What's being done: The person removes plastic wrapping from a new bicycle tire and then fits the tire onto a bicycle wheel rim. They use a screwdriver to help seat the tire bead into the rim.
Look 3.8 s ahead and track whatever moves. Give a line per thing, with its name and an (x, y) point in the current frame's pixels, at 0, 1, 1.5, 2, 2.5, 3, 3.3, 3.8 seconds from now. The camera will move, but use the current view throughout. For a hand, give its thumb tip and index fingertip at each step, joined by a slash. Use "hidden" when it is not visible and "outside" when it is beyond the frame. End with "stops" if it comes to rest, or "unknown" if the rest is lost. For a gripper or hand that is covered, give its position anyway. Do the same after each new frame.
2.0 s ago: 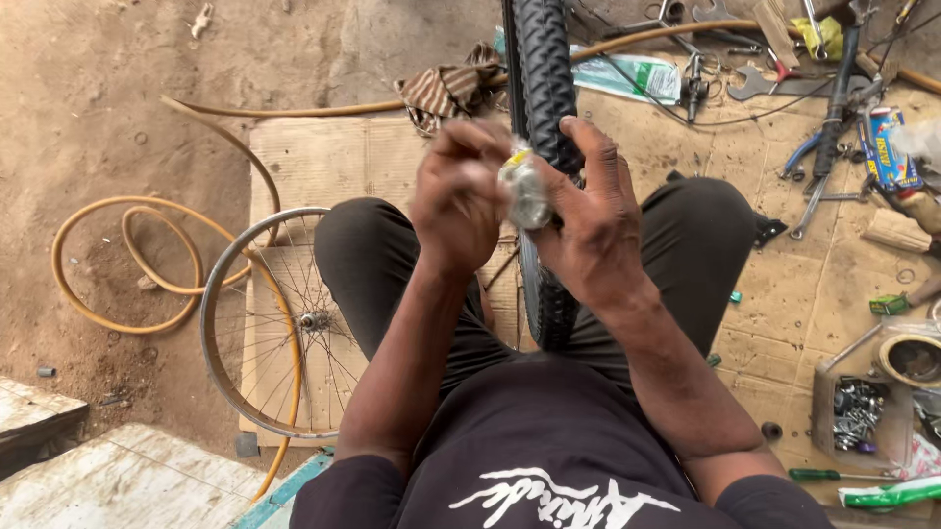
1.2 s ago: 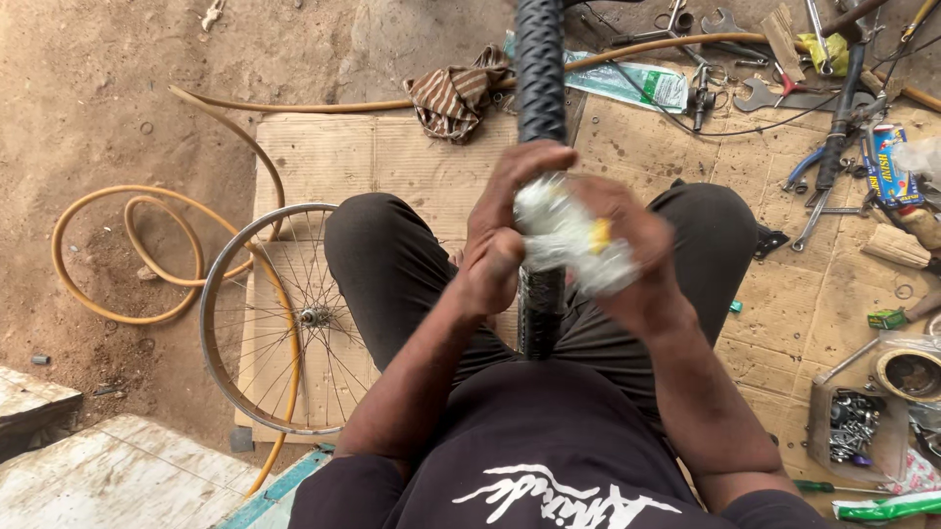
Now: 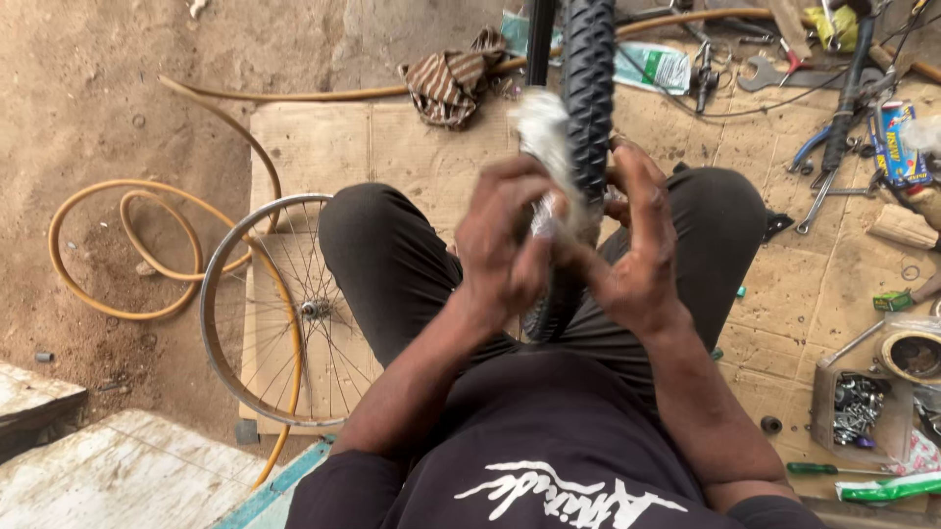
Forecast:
clear plastic wrapping: (544, 154) (209, 207) hidden hidden hidden hidden hidden hidden
black knobby bicycle tire: (582, 140) (475, 168) (462, 152) (482, 130) (434, 144) (237, 216) (284, 295) (317, 302)
long green-handled screwdriver: (715, 356) (715, 356) (715, 356) (715, 356) (701, 312) (623, 67) (458, 111) (413, 164)
left hand: (544, 206)/(546, 186) (154, 228)/(152, 209) (457, 203)/(404, 141) (480, 137)/(448, 93) (409, 146)/(362, 119) (71, 327)/(93, 328) (273, 398)/(279, 397) (342, 399)/(326, 437)
right hand: (559, 245)/(620, 163) (489, 274)/(488, 213) (535, 195)/(534, 155) (725, 330)/(740, 332) (680, 292)/(694, 299) (620, 39)/(624, 31) (476, 76)/(469, 54) (396, 170)/(397, 142)

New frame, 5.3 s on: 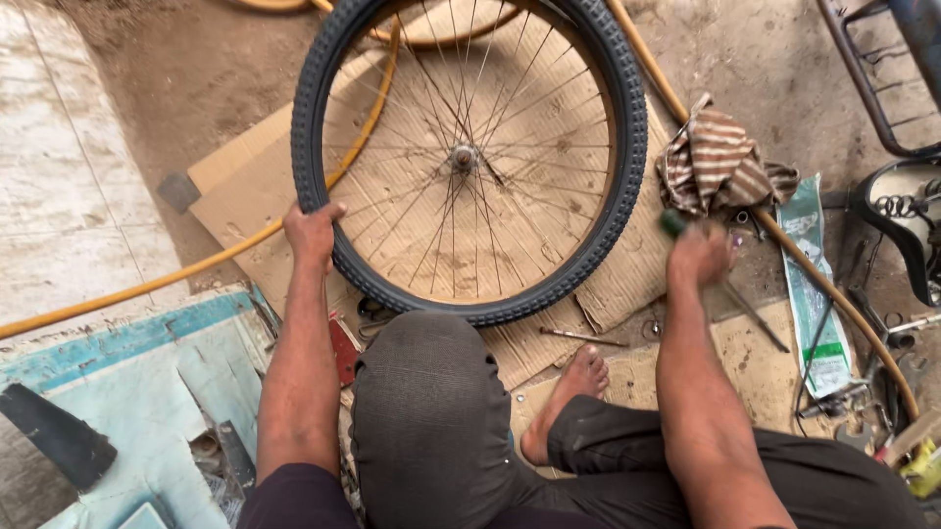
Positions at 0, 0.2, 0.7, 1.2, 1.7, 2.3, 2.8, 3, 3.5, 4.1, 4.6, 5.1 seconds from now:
black knobby bicycle tire: (469, 140) (473, 140) (498, 59) (498, 125) (488, 159) (491, 171) (481, 172) (479, 167) (471, 142) (462, 139) (478, 132) (473, 121)
left hand: (349, 189)/(332, 184) (344, 163)/(322, 163) (293, 148)/(261, 138) (318, 193)/(288, 178) (319, 212)/(290, 188) (361, 242)/(338, 233) (374, 259)/(343, 255) (378, 264)/(364, 257) (364, 220)/(322, 219) (335, 151)/(289, 120) (343, 183)/(313, 184) (349, 203)/(320, 209)
right hand: (697, 196)/(703, 200) (624, 134)/(658, 122) (663, 134)/(695, 113) (661, 168)/(682, 153) (646, 167)/(675, 143) (644, 175)/(672, 155) (623, 169)/(651, 159) (625, 172)/(644, 166) (618, 167)/(642, 161) (649, 182)/(658, 182) (624, 98)/(666, 41) unknown

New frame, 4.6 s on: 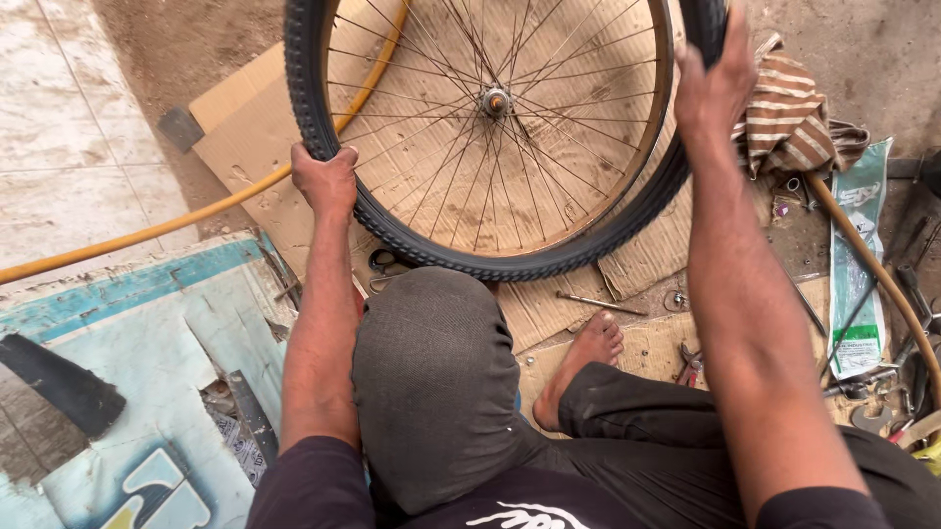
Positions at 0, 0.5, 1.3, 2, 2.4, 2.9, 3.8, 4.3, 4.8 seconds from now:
black knobby bicycle tire: (504, 73) (500, 60) (507, 69) (503, 81) (507, 77) (499, 77) (512, 93) (509, 50) (514, 56)
spoked metal bicycle wheel rim: (496, 103) (495, 102) (497, 106) (499, 101) (513, 98) (509, 101) (519, 117) (506, 98) (506, 94)
left hand: (354, 127)/(321, 127) (360, 150)/(329, 155) (359, 127)/(333, 118) (343, 128)/(342, 123) (364, 105)/(343, 90) (360, 66)/(328, 34) (383, 168)/(356, 167) (363, 93)/(307, 88) (375, 135)/(369, 132)

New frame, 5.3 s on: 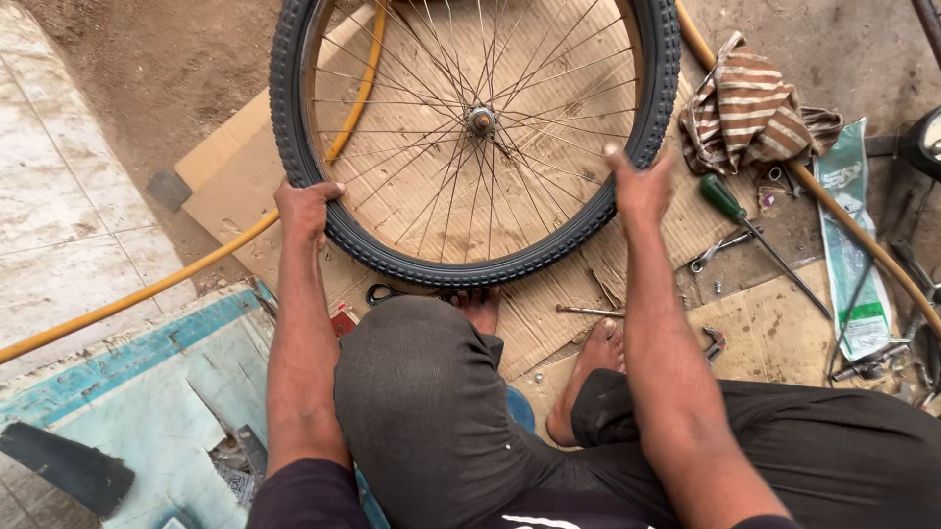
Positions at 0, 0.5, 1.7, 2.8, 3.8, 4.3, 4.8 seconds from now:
black knobby bicycle tire: (475, 91) (477, 84) (469, 101) (458, 94) (470, 83) (455, 92) (464, 97)
left hand: (353, 168)/(326, 151) (343, 165)/(314, 146) (345, 178)/(314, 193) (332, 140)/(286, 163) (348, 154)/(317, 162) (342, 145)/(304, 157) unknown
right hand: (598, 122)/(652, 116) outside (637, 18)/(670, 16) (600, 23)/outside (622, 51)/outside (653, 146)/(654, 158) (662, 129)/(662, 146)

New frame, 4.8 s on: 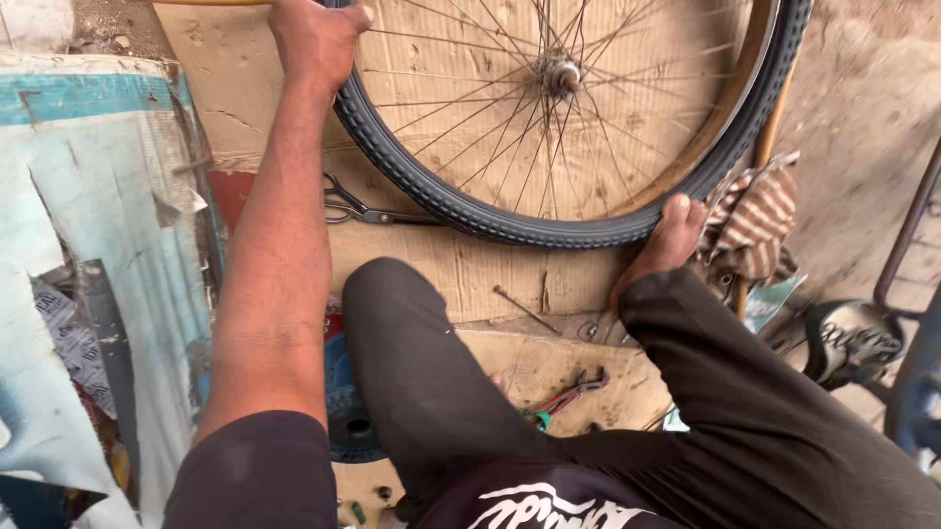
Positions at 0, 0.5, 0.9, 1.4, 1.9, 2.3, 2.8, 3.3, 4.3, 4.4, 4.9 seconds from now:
black knobby bicycle tire: (551, 30) (552, 39) (543, 15) (571, 29) (572, 23) (577, 19) (578, 16) (575, 20) (565, 15) stops
long green-handled screwdriver: (694, 284) (694, 284) (694, 284) (694, 284) (694, 284) (731, 262) (789, 228) (543, 122) (413, 285) (394, 280) (351, 280)
right hand: (680, 188)/(666, 199) (841, 134)/(794, 143) (795, 15)/(766, 36) (700, 213)/(702, 200) (710, 227)/(700, 223) (744, 223)/(724, 225) (829, 162)/(822, 154) (571, 144)/(566, 130) (422, 291)/(413, 293) (409, 287)/(399, 287) (346, 265)/(338, 267)

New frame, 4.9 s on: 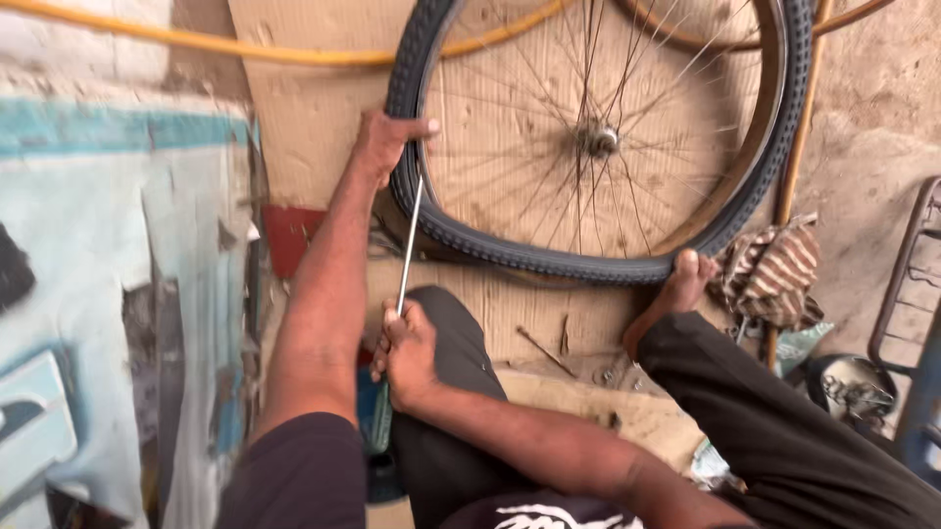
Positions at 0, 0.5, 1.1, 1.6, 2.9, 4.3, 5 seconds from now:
black knobby bicycle tire: (600, 88) (599, 91) (583, 103) (592, 88) (597, 94) (600, 105) (598, 105)
long green-handled screwdriver: (400, 312) (475, 304) (766, 201) (777, 221) (595, 130) (464, 344) (560, 302)
left hand: (456, 112)/(432, 94) (432, 116)/(367, 58) (428, 115)/(362, 61) (428, 112)/(363, 56) (444, 138)/(390, 96) (452, 131)/(388, 128) (452, 178)/(400, 172)
right hand: (387, 299)/(378, 300) (454, 305)/(442, 298) (710, 218)/(734, 211) (692, 215)/(728, 238) (601, 168)/(612, 159) (454, 345)/(453, 350) (560, 290)/(554, 297)

